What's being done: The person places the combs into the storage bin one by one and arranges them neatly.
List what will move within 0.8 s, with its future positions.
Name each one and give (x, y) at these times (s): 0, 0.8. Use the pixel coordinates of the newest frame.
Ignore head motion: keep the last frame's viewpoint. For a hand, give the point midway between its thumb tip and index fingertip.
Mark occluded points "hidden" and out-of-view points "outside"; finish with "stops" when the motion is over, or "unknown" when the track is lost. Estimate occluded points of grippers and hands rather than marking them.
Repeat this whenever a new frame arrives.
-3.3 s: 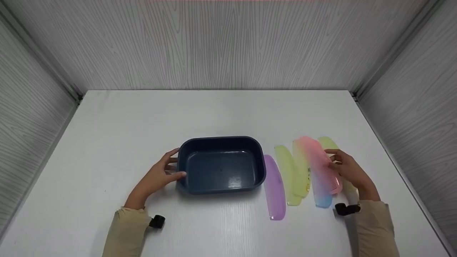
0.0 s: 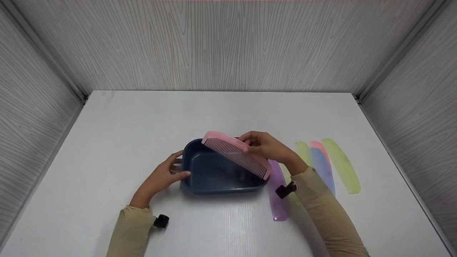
pink comb: (236, 154) (228, 166)
right hand: (237, 143) (226, 156)

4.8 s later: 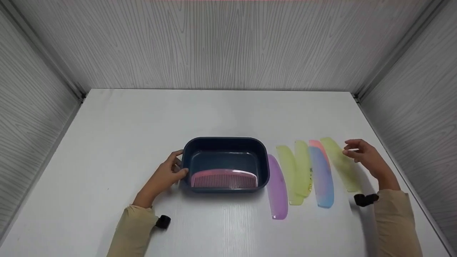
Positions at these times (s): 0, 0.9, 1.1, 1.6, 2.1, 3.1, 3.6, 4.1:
yellow-green comb: (341, 163) (341, 163) (341, 163) (340, 163) (339, 163) (344, 164) (341, 156) (316, 147)
right hand: (340, 144) (340, 151) (338, 152) (336, 154) (335, 155) (342, 152) (342, 142) (315, 132)

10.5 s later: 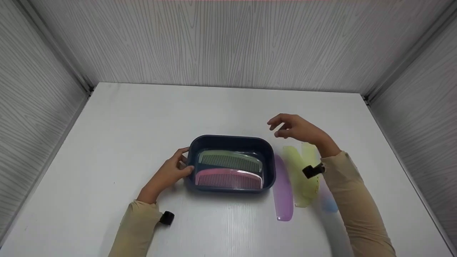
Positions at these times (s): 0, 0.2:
right hand: (268, 126) (283, 126)

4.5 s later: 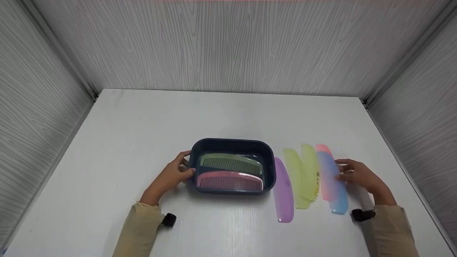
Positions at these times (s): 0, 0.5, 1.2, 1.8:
light blue comb: (334, 182) (336, 183) (339, 179) (325, 163)
right hand: (332, 165) (334, 164) (338, 160) (324, 144)

